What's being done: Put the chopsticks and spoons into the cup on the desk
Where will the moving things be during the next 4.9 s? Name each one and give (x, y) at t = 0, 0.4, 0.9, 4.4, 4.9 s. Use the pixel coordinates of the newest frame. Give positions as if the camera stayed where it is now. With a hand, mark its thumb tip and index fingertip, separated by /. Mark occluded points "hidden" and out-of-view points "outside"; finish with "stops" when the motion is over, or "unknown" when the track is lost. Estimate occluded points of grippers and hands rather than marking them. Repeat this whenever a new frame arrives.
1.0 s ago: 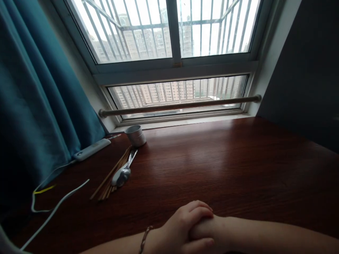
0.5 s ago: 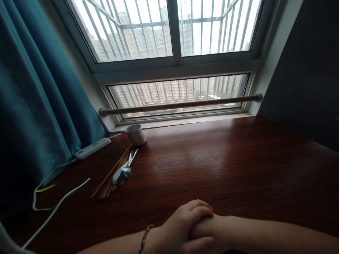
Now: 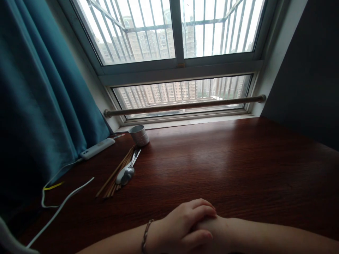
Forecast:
gray cup: (139, 136) (139, 136) (138, 132) (235, 144) (235, 144)
white ceramic spoon: (122, 175) hidden hidden (213, 180) (222, 182)
metal spoon: (129, 171) (129, 171) (129, 171) (208, 172) (215, 178)
metal spoon: (127, 173) hidden hidden (207, 172) (212, 178)
left hand: (212, 239)/(220, 215) (151, 139)/(145, 130) (146, 136)/(144, 131) unknown
right hand: (189, 253)/(182, 248) outside/(185, 252) (184, 247)/(186, 248) (203, 161)/(201, 161) (208, 164)/(209, 165)

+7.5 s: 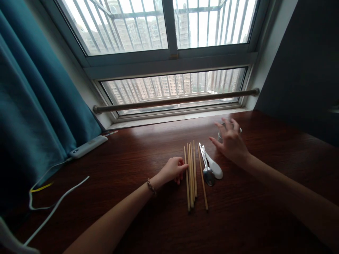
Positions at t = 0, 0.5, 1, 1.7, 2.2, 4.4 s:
gray cup: (229, 135) (221, 141) (228, 139) stops
pair of wooden chopsticks: (188, 179) (188, 179) (186, 180) (178, 182) (195, 159) (231, 118)
left hand: (189, 165)/(187, 170) (189, 164)/(187, 168) (189, 167)/(186, 167) (185, 171)/(179, 173) (197, 173)/(193, 175) unknown
right hand: (211, 138)/(215, 124) (217, 139)/(222, 121) (196, 167)/(191, 162) (192, 177)/(190, 179) (195, 158)/(192, 163) (228, 124)/(229, 124)

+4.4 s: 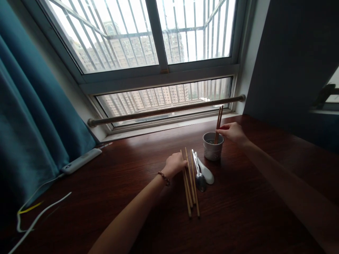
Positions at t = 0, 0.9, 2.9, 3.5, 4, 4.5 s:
pair of wooden chopsticks: hidden (183, 176) (222, 125) stops
pair of wooden chopsticks: (194, 183) (194, 183) (177, 178) (190, 172) (247, 106) (231, 119)
right hand: (216, 131)/(218, 130) (196, 148)/(191, 145) (226, 115)/(238, 106) (198, 144)/(195, 150) (261, 96)/(249, 102) (235, 107)/(231, 112)

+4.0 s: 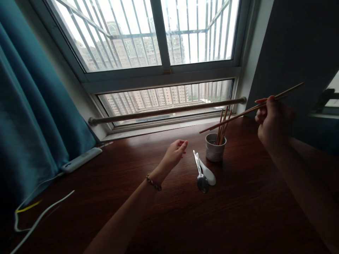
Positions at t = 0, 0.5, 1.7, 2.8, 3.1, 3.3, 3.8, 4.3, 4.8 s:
white ceramic spoon: (208, 173) (208, 173) (208, 173) (203, 160) (203, 156) (222, 127) (218, 139) stops
pair of wooden chopsticks: (252, 108) (235, 121) (222, 123) stops
left hand: (188, 141)/(189, 144) (201, 166)/(196, 170) (199, 168)/(195, 171) (206, 157)/(203, 166) (201, 152)/(199, 156) (197, 152)/(195, 157) (202, 170)/(196, 174) stops
right hand: (264, 99)/(253, 104) (238, 109)/(233, 114) (205, 157)/(209, 159) (205, 151)/(205, 155) (211, 135)/(213, 140) (233, 117)/(232, 121) (219, 132)/(221, 135) (217, 139)/(220, 141) (205, 154)/(207, 157)

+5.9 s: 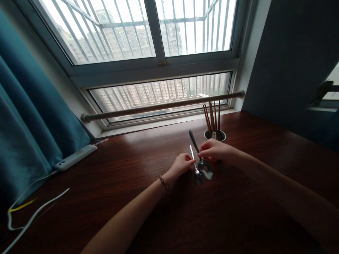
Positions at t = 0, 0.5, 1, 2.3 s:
metal spoon: (201, 159) (221, 127) (219, 123) (219, 122)
metal spoon: (197, 170) (191, 154) (185, 134) (203, 125)
right hand: (199, 156)/(203, 158) (220, 126)/(222, 127) (218, 136)/(220, 136) (218, 133)/(223, 136)

